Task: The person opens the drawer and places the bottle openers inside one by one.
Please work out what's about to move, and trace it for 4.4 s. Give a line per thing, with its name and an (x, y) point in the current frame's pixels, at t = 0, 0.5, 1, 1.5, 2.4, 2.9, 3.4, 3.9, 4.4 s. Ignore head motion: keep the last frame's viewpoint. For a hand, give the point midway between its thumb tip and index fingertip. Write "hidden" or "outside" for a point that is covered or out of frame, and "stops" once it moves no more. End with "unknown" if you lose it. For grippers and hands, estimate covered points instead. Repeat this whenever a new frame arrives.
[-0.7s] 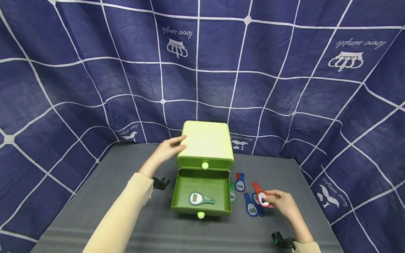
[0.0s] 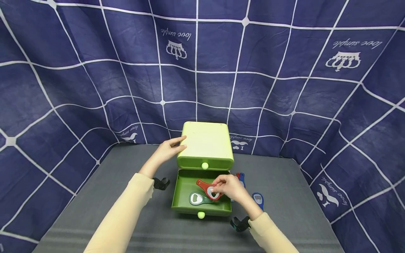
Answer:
red bottle opener: (209, 190) (200, 200) stops
blue bottle opener: (258, 201) (258, 201) (258, 201) (258, 201) (258, 201) (260, 200) (237, 186) (209, 190) (202, 196)
right hand: (209, 192) (201, 202) (206, 193) (246, 182) (260, 201) (261, 200) (234, 185) (203, 190) (195, 198)

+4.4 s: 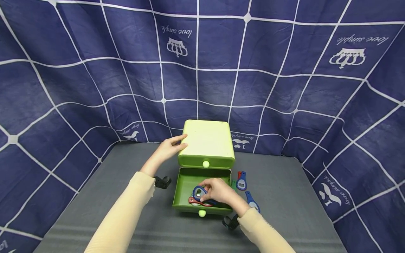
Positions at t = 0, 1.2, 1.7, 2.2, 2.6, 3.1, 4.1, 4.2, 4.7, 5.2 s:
blue bottle opener: (252, 203) (252, 203) (252, 203) (251, 204) (251, 204) (250, 205) (222, 185) (217, 185) (208, 187) (210, 185)
right hand: (196, 197) (228, 177) (250, 188) (253, 205) (251, 208) (250, 207) (220, 183) (215, 183) (207, 184) (208, 185)

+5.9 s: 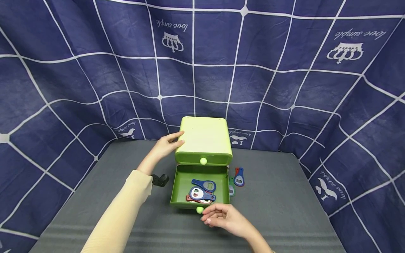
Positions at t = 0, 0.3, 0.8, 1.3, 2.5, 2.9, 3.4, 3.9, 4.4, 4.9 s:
green drawer with round knob: (201, 191) (201, 191) (201, 191) (203, 181) (203, 170) stops
right hand: (202, 222) (194, 225) (192, 215) (195, 196) (196, 179) (200, 188) (200, 183) stops

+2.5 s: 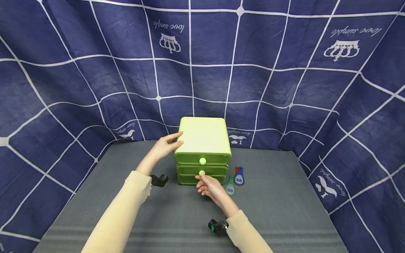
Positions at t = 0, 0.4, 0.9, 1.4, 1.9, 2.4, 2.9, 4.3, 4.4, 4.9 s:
right hand: (195, 179) (200, 188) (199, 183) (198, 183) (198, 184) (199, 184) (200, 184) (201, 182) (203, 183) (199, 183)

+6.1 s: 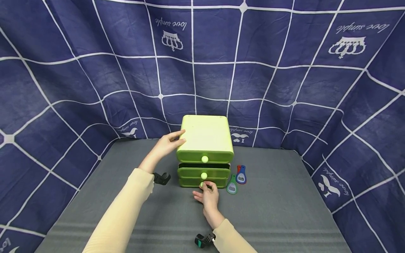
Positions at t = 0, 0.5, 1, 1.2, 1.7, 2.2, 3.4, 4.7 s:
green drawer with round knob: (203, 182) (203, 182) (203, 182) (203, 182) (203, 182) (203, 181) (202, 195) (202, 197)
right hand: (201, 185) (199, 181) (200, 177) (200, 175) (200, 174) (199, 192) (196, 212) (246, 176)

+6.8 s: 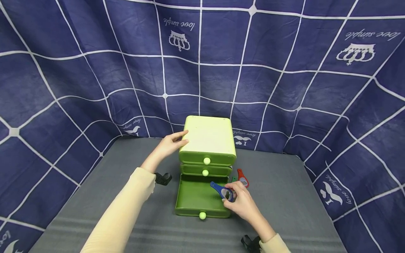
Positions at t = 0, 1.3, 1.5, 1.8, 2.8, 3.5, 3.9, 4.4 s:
blue bottle opener: (224, 192) (204, 198) stops
right hand: (223, 196) (224, 182) (240, 175) (245, 179) (242, 185) stops

